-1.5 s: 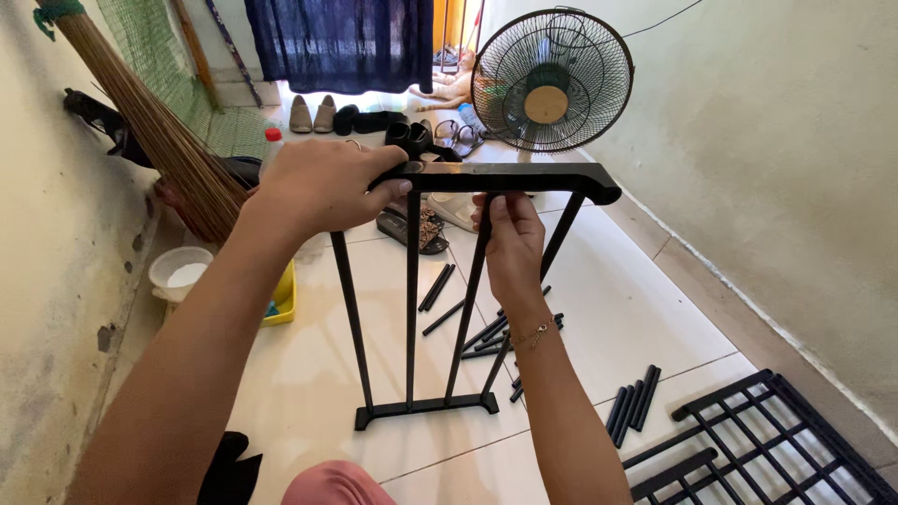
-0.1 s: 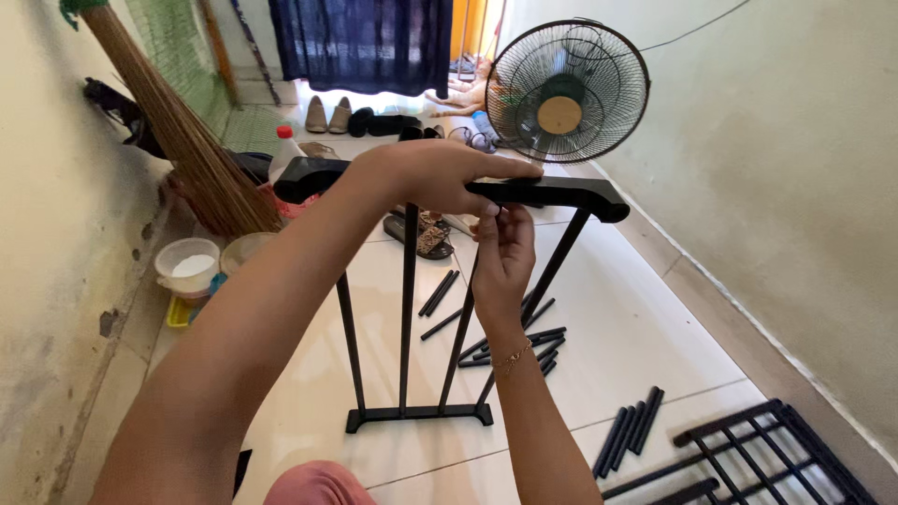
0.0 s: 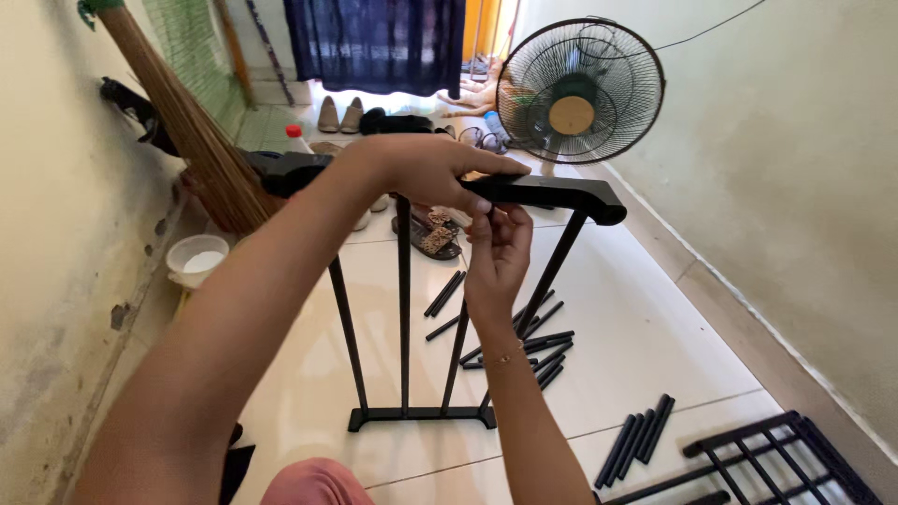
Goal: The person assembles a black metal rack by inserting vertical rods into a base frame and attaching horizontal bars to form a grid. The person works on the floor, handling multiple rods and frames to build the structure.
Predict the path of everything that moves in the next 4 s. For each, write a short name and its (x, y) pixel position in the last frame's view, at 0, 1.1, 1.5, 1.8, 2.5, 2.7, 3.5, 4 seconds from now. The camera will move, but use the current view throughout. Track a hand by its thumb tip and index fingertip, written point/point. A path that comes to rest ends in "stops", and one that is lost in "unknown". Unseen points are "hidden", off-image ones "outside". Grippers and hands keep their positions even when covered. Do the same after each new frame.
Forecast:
black four-bar shelf frame: (435, 309) (455, 328) (443, 330) (439, 321) (454, 319) (462, 320) (450, 318) (473, 367)
left hand: (489, 212)/(528, 165) (513, 184)/(494, 175) (512, 190)/(486, 186) (515, 194)/(484, 195) (456, 157)/(438, 143) (414, 162)/(392, 174) (403, 167)/(366, 210) (422, 270)/(389, 277)
right hand: (482, 217)/(492, 200) (563, 234)/(587, 232) (551, 217)/(531, 224) (573, 214)/(612, 191) (578, 188)/(586, 198) (572, 182)/(580, 199) (582, 186)/(583, 223) (638, 244)/(664, 290)

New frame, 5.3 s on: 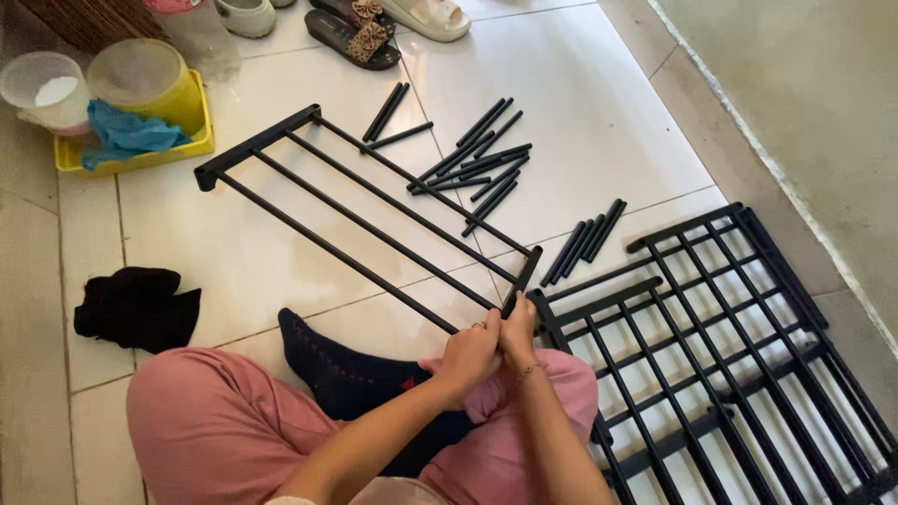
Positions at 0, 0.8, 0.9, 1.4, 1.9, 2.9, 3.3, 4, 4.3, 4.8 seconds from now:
black four-bar shelf frame: (382, 224) (374, 243) (375, 246) (388, 238) (412, 220) (435, 216) (434, 219) (434, 216) stops
short black rod: (563, 252) (563, 252) (563, 252) (563, 252) (563, 252) (563, 252) (568, 253) (570, 245) (590, 168) (563, 157)
left hand: (500, 346)/(492, 322) (418, 336)/(424, 313) (419, 339)/(428, 314) (449, 263)/(444, 245) (503, 219)/(478, 172) (593, 261)/(581, 240) (579, 246)/(578, 231) (587, 245)/(577, 234) (595, 174)/(590, 161) (564, 162)/(561, 152)
right hand: (493, 315)/(520, 291) (499, 308)/(516, 276) (502, 306)/(519, 274) (507, 290)/(524, 270) (493, 278)/(525, 256) (496, 275)/(529, 256) (494, 275)/(526, 258) (498, 271)/(529, 255) (501, 270)/(530, 249) (504, 270)/(533, 247)

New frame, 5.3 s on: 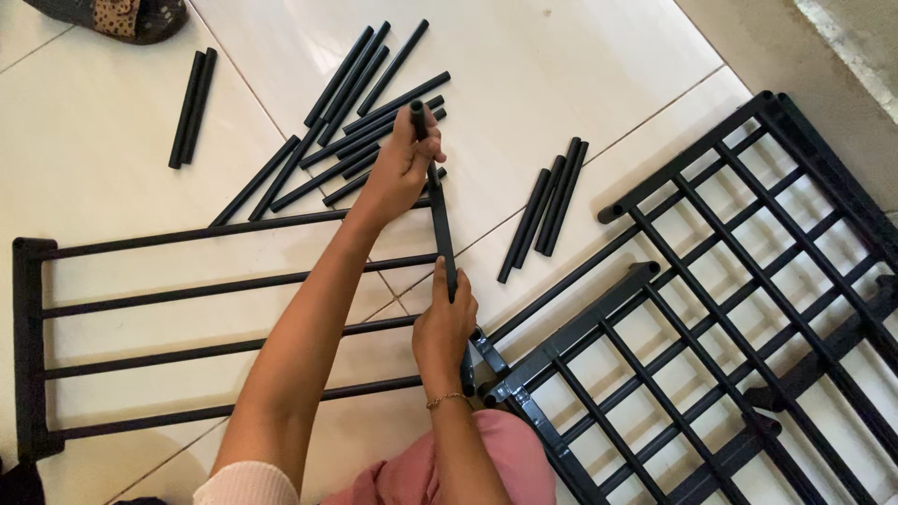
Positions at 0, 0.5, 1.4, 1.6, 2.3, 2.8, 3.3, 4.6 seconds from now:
short black rod: (523, 226) (523, 226) (523, 226) (520, 210) (474, 216) (485, 303) (493, 320) (491, 373)
short black rod: (567, 199) (567, 199) (567, 199) (567, 199) (567, 199) (567, 199) (567, 199) (590, 192)
short black rod: (558, 194) (558, 194) (558, 194) (558, 194) (558, 194) (558, 194) (558, 194) (583, 186)
short black rod: (539, 210) (539, 210) (539, 210) (539, 210) (539, 210) (539, 210) (539, 210) (566, 208)
left hand: (439, 139)/(435, 125) (437, 185)/(439, 172) (487, 225)/(476, 199) (510, 265)/(499, 250) (479, 280)/(473, 257) (467, 377)/(456, 329) (471, 356)/(462, 317) (474, 358)/(464, 319)
right hand: (437, 308)/(441, 258) (439, 307)/(441, 258) (434, 296)/(442, 262) (434, 297)/(440, 267) (487, 284)/(495, 258) (475, 330)/(473, 311) (480, 342)/(476, 324) (548, 223)/(570, 200)

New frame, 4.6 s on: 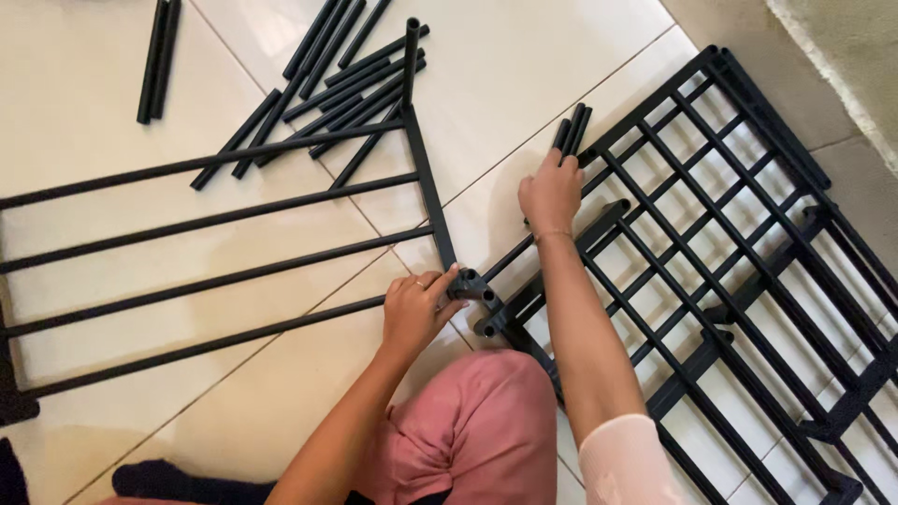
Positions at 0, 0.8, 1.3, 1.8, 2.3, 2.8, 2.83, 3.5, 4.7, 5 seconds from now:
black four-bar shelf frame: (217, 255) (215, 258) (215, 258) (264, 231) (269, 229) (269, 237) (264, 237) (259, 235) (294, 206) (298, 202)
short black rod: (572, 147) (560, 105) (243, 354) (204, 377) (188, 396) outside outside (107, 412) (47, 414) (36, 435)
short black rod: (565, 143) (559, 111) (283, 325) (256, 347) (258, 350) (286, 353) stops
short black rod: (551, 161) (551, 141) (292, 353) (239, 356) (243, 380) (244, 436) stops
left hand: (464, 305)/(455, 267) (430, 314)/(412, 255) (138, 421)/(115, 388) (72, 358)/(5, 343) (52, 358)/(25, 344) (66, 357)/(57, 348) (66, 357)/(54, 349) (78, 364)/(65, 366) (141, 352)/(146, 328) (147, 348)/(151, 325)
right hand: (532, 180)/(552, 158) (544, 127)/(576, 99) (273, 331)/(290, 309) (275, 363)/(262, 341) (267, 381)/(265, 370) (38, 388)/(44, 372) (31, 389)/(36, 370) (149, 357)/(145, 345) (87, 418)/(87, 405) (87, 425)/(78, 415)

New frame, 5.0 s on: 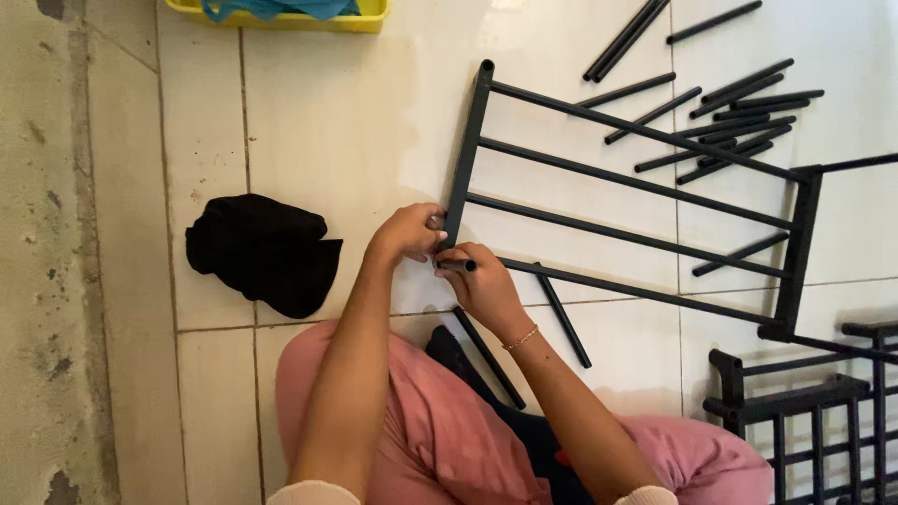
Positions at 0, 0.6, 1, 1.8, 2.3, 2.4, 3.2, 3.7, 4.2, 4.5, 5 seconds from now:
black four-bar shelf frame: (811, 452) (811, 452) (811, 452) (811, 452) (811, 452) (811, 452) (811, 452) (811, 452) (811, 452) outside (786, 497)
short black rod: (563, 317) (560, 312) (556, 308) (533, 2) (508, 6) (507, 5) (552, 44) stops
left hand: (443, 237)/(446, 220) (447, 235)/(445, 197) (450, 226)/(446, 176) (467, 207)/(459, 157) (465, 206)/(458, 156) (465, 206)/(458, 156) (437, 176)/(434, 163) (395, 226)/(384, 212) (731, 391)/(753, 379) (737, 353)/(758, 337) (724, 343)/(734, 322)
right hand: (438, 274)/(440, 262) (561, 334)/(572, 322) (559, 326)/(558, 314) (510, 42)/(524, 14) (496, 49)/(499, 29) (494, 53)/(501, 29) (630, 302)/(637, 287) (778, 463)/(781, 452) outside outside outside

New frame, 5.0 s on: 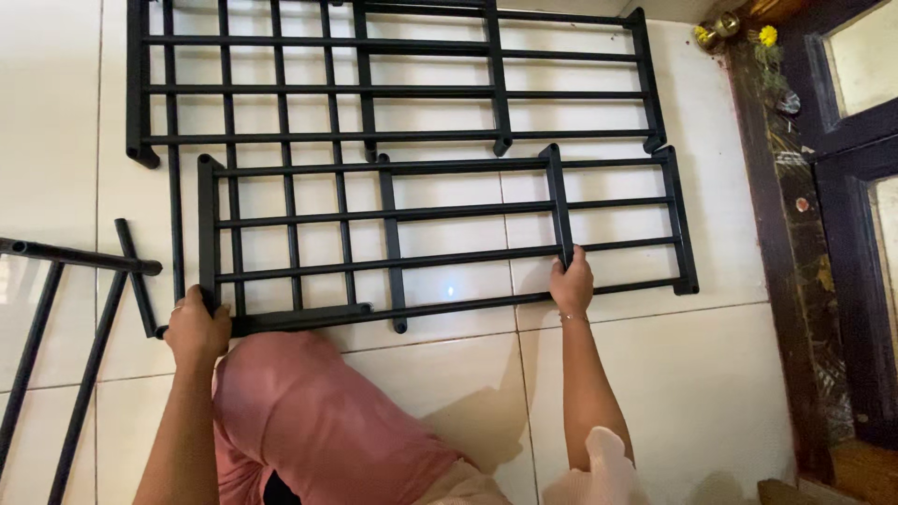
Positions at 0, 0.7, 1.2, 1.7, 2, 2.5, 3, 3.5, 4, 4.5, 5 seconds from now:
black four-bar shelf frame: (386, 238) (274, 281) outside outside outside outside outside outside outside outside outside
left hand: (226, 307)/(200, 296) (83, 430)/(27, 404) outside outside outside outside outside outside outside outside outside
right hand: (556, 260)/(573, 247) (546, 234)/(563, 211) (284, 300)/(266, 260) outside outside outside outside (36, 268)/(9, 235) outside outside outside

